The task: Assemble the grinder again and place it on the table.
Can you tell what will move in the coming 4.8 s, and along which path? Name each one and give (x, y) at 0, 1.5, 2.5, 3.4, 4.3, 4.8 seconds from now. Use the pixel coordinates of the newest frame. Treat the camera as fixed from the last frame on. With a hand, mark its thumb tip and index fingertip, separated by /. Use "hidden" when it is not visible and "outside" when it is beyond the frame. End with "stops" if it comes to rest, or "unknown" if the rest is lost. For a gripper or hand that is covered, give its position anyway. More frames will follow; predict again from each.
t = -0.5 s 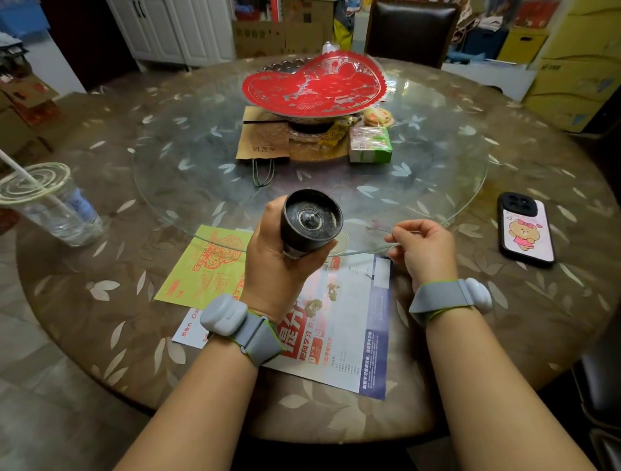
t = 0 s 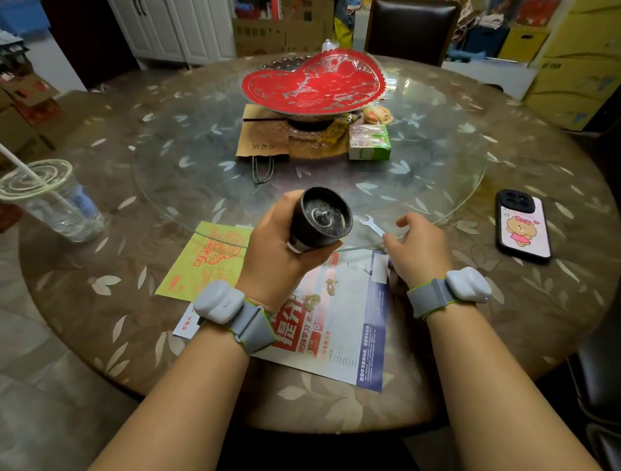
glass pepper grinder with black top: (316, 225) (369, 287) (344, 205) (267, 226) (277, 237) (263, 236)
round translucent grinder lid: (330, 240) (330, 240) (330, 240) (330, 240) (329, 235) (321, 205)
left hand: (340, 240)/(316, 196) (279, 305)/(294, 296) (323, 227)/(352, 213) (276, 241)/(262, 209) (295, 217)/(263, 183) (283, 215)/(254, 182)
right hand: (389, 234)/(396, 226) (345, 285)/(373, 245) (317, 176)/(326, 195) (334, 245)/(332, 228) (334, 241)/(339, 225) (303, 218)/(322, 188)

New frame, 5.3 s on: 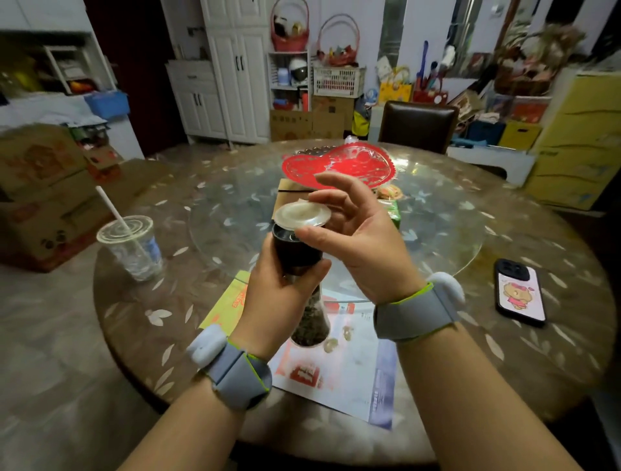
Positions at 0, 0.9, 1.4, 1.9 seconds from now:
glass pepper grinder with black top: (304, 286) (284, 254) (266, 198) (261, 191)
round translucent grinder lid: (302, 215) (282, 192) (259, 169) (255, 171)
left hand: (331, 260)/(305, 225) (313, 228)/(288, 199) (280, 186)/(257, 169) (273, 182)/(248, 170)
right hand: (300, 236)/(315, 182) (315, 221)/(331, 193) (332, 242)/(336, 230) (320, 234)/(319, 229)

